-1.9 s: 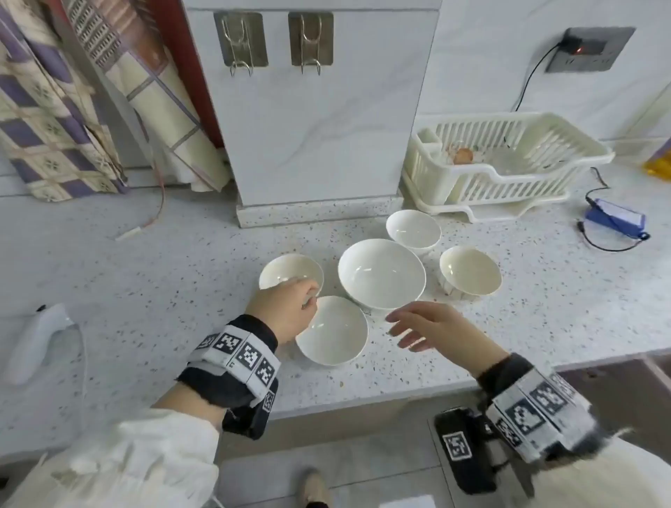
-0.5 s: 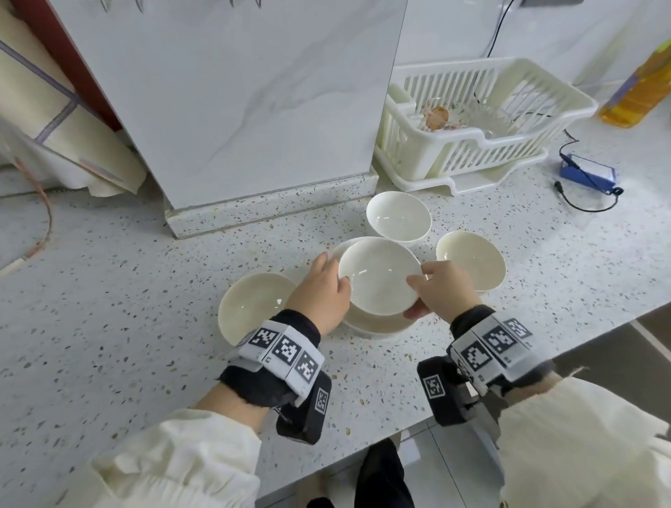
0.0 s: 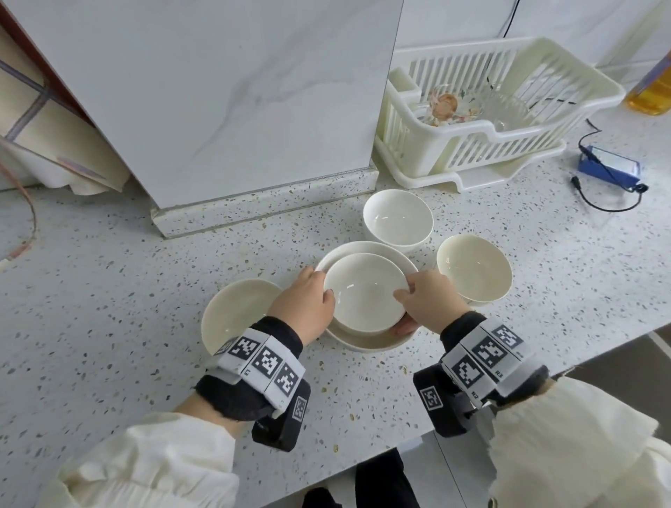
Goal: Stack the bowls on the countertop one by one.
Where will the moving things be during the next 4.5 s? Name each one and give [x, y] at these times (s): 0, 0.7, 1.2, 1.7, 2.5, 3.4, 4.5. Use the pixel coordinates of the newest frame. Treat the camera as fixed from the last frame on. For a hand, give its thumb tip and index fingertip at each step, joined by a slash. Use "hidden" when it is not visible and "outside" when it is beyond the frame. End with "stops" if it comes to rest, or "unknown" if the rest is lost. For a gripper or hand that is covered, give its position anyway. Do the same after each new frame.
small white bowl: [397, 219] [397, 218] [400, 208] [391, 258] [370, 288] [371, 287] [372, 302]
cream striped bowl: [474, 269] [474, 269] [474, 269] [474, 269] [474, 269] [472, 269] [383, 280]
left hand: [329, 286]/[324, 288] [335, 282]/[333, 234] [333, 284]/[331, 237] [332, 263]/[341, 269] [331, 276]/[333, 279] [337, 281]/[326, 280] [334, 273]/[338, 255]
right hand: [398, 288]/[403, 297] [430, 217]/[430, 210] [428, 224]/[425, 211] [435, 257]/[421, 241] [413, 280]/[405, 263] [493, 294]/[492, 286] [429, 281]/[408, 272]

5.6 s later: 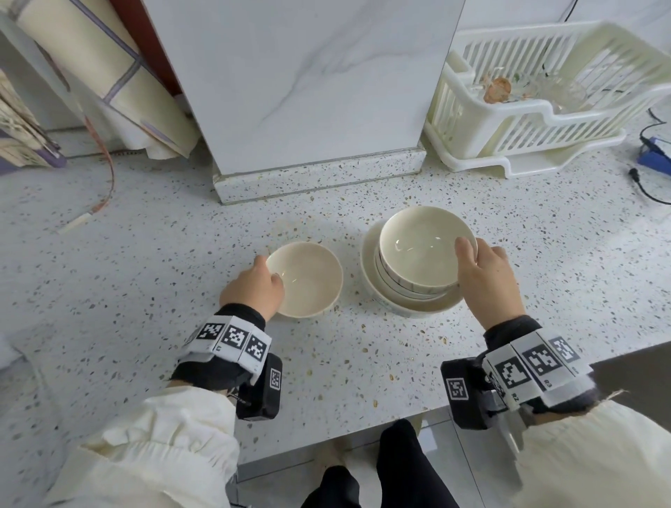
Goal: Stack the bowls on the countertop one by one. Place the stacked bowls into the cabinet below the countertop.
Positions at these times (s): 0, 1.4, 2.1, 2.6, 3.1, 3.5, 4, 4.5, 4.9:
large white bowl: [412, 272] [412, 272] [412, 272] [412, 272] [412, 272] [416, 281] [448, 309] [638, 437] outside
medium white bowl: [413, 270] [413, 270] [413, 270] [413, 270] [413, 270] [416, 276] [448, 304] [631, 426] outside
small white bowl: [416, 263] [416, 263] [416, 263] [416, 263] [416, 263] [421, 266] [455, 296] [657, 427] outside
cream striped bowl: [427, 249] [423, 256] [423, 256] [425, 253] [426, 253] [426, 253] [462, 281] outside outside
cream striped bowl: [304, 279] [428, 239] [428, 237] [432, 232] [432, 237] [431, 238] [468, 264] outside outside
left hand: [273, 271]/[264, 260] [389, 217]/[387, 232] [387, 213]/[389, 236] [392, 209]/[393, 231] [391, 216]/[388, 231] [393, 214]/[390, 220] [438, 269]/[439, 267] [635, 393]/[618, 380] outside
right hand: [461, 237]/[456, 249] [493, 228]/[450, 255] [483, 235]/[453, 259] [482, 243]/[455, 248] [493, 240]/[463, 242] [452, 285]/[446, 267] [485, 314]/[477, 288] outside/[670, 409] outside

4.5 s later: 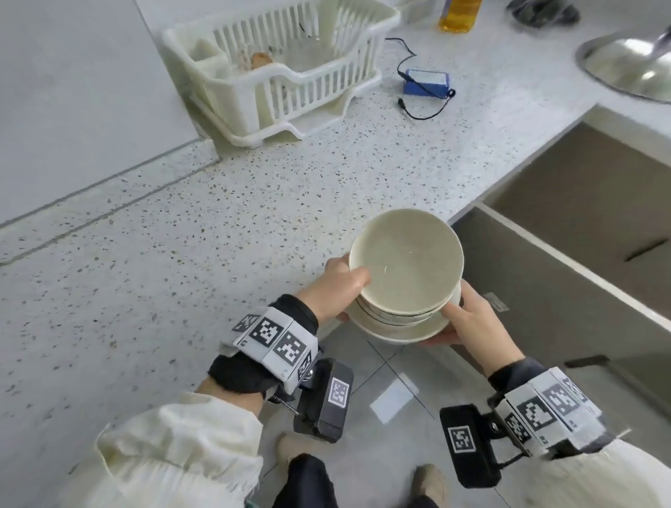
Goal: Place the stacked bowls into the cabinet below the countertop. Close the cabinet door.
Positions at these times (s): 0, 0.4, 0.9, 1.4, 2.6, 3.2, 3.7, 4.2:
large white bowl: [401, 306] [520, 359] [436, 342] [388, 292] [375, 270] [411, 270] stops
medium white bowl: [399, 300] [510, 352] [430, 339] [385, 289] [374, 267] hidden hidden hidden
small white bowl: [402, 291] [511, 344] [431, 333] [384, 283] [373, 260] hidden hidden hidden
cream striped bowl: [405, 278] [519, 334] [434, 326] [384, 276] [372, 252] [411, 267] stops
cream striped bowl: [406, 262] [533, 322] [437, 318] [384, 267] [370, 241] [410, 261] stops
gray-brown cabinet door: [561, 314] [561, 314] [561, 314] [561, 314] [561, 314] [561, 314] [563, 298] [520, 305]
left hand: [367, 273]/[367, 269] [496, 329]/[476, 323] [420, 325]/[415, 324] [370, 276]/[365, 273] [366, 249]/[347, 246] [408, 286]/[415, 281] [414, 287]/[398, 245] [388, 299]/[370, 256]
right hand: [435, 300]/[425, 274] [541, 353]/[524, 322] [450, 337]/[439, 320] [401, 284]/[394, 278] [388, 253]/[382, 251] [458, 286]/[449, 274] [554, 300]/[567, 265] [555, 312]/[558, 291]

